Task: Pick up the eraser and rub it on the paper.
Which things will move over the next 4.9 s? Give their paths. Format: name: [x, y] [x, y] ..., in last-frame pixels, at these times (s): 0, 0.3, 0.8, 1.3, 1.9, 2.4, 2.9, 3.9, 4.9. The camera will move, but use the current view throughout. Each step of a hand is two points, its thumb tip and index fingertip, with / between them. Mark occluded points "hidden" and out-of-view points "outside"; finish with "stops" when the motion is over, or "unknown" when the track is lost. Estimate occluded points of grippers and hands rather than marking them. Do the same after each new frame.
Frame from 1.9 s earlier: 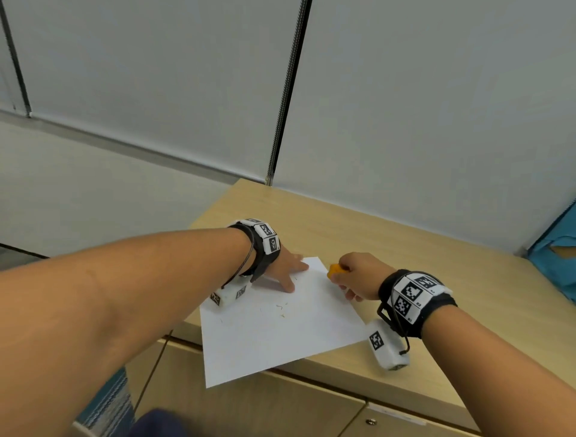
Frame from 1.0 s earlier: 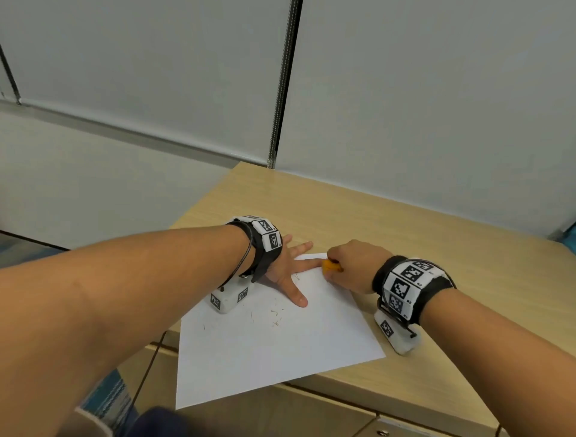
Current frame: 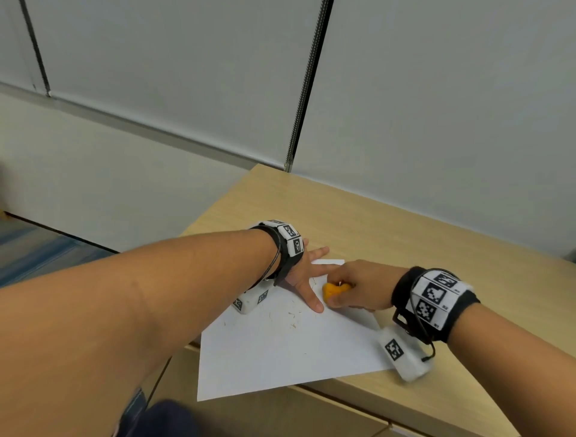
orange eraser: [336, 290] [335, 289] [347, 270] [329, 280] [326, 279] [333, 294] [354, 287] [357, 290] [357, 290]
left hand: [319, 312]/[341, 263] [317, 310]/[341, 263] [319, 311]/[341, 263] [316, 317]/[338, 266] [311, 315]/[336, 266] [313, 317]/[338, 260] [312, 316]/[337, 259] [318, 312]/[316, 267] [337, 313]/[328, 257]
right hand: [329, 297]/[346, 299] [328, 298]/[343, 298] [339, 280]/[352, 283] [322, 285]/[332, 291] [318, 285]/[331, 290] [324, 300]/[340, 303] [345, 294]/[366, 298] [352, 296]/[365, 305] [352, 298]/[366, 304]

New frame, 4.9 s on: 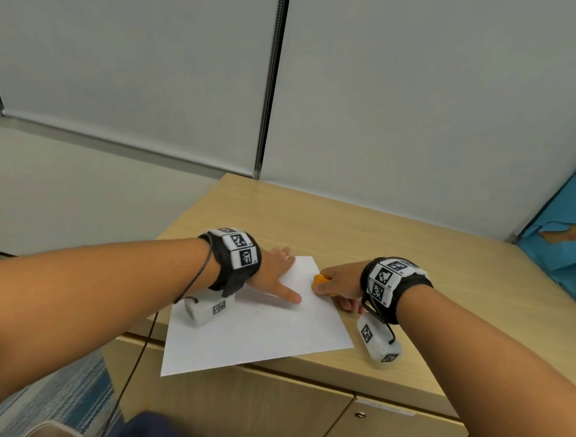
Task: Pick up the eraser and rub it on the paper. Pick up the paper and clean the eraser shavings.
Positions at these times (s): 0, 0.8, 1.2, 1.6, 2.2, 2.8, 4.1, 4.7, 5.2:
orange eraser: [320, 280] [323, 281] [323, 281] [322, 283] [319, 284] [318, 285] [351, 298] [351, 298] hidden
white sheet of paper: [254, 313] [254, 313] [254, 313] [257, 310] [253, 302] [254, 303] [194, 326] [105, 369] outside
left hand: [301, 301]/[292, 253] [290, 335]/[300, 292] [305, 299]/[305, 265] [270, 331]/[283, 312] [202, 336]/[203, 277] [233, 358]/[242, 297] [97, 312]/[97, 295] outside/[29, 332] outside
right hand: [315, 288]/[329, 292] [315, 289]/[330, 294] [315, 289]/[329, 293] [317, 289]/[331, 293] [314, 289]/[332, 293] [313, 289]/[326, 289] [267, 310]/[271, 293] [220, 345]/[234, 356] [58, 420]/[60, 430]

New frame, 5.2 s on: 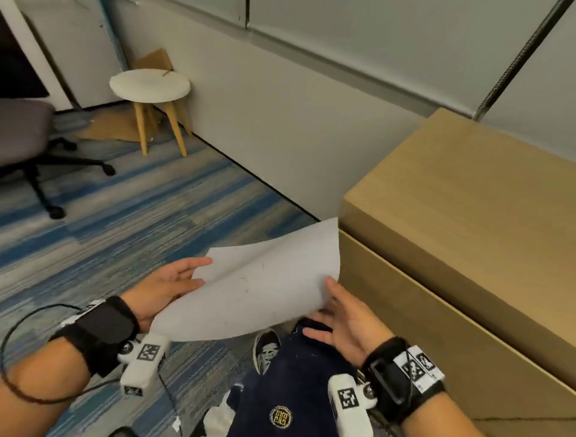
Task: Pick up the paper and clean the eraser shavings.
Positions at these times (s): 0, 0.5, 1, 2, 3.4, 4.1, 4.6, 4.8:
white sheet of paper: [259, 287] [252, 295] [255, 305] [252, 300] [257, 295] [261, 290] [327, 247] [390, 231]
left hand: [203, 282]/[213, 261] [209, 288]/[211, 279] [218, 305]/[218, 301] [240, 299]/[231, 299] [248, 297]/[240, 296] [223, 263]/[232, 270] [250, 225]/[249, 201] [297, 212]/[299, 182]
right hand: [318, 277]/[306, 284] [282, 296]/[278, 289] [270, 303]/[268, 299] [267, 305]/[261, 301] [268, 296]/[264, 295] [286, 270]/[278, 273] [400, 224]/[374, 223] [493, 222]/[461, 218]

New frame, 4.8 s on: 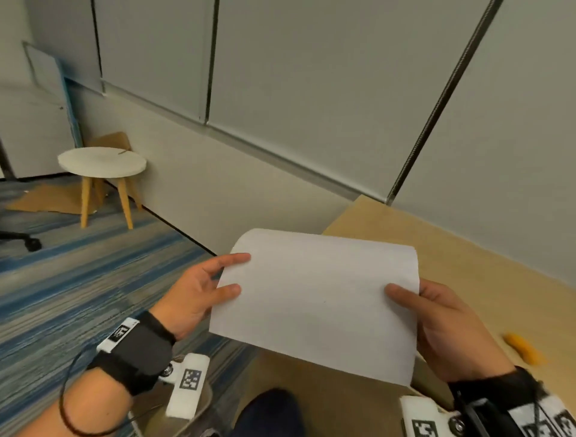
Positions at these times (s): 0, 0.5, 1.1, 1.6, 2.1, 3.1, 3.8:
orange eraser: [522, 349] hidden hidden hidden hidden [541, 350] [541, 330]
white sheet of paper: [320, 300] [216, 329] [216, 356] [238, 304] [392, 266] [436, 297] [459, 301]
left hand: [241, 288]/[245, 259] [253, 386]/[247, 335] [219, 368]/[216, 357] [183, 306]/[199, 312] [319, 245]/[320, 214] [383, 294]/[379, 265] [402, 297]/[408, 276]
right hand: [391, 289]/[370, 287] [268, 325]/[254, 329] [240, 353]/[228, 361] [273, 292]/[257, 299] [467, 288]/[452, 281] [529, 356]/[544, 357] [538, 337]/[547, 341]

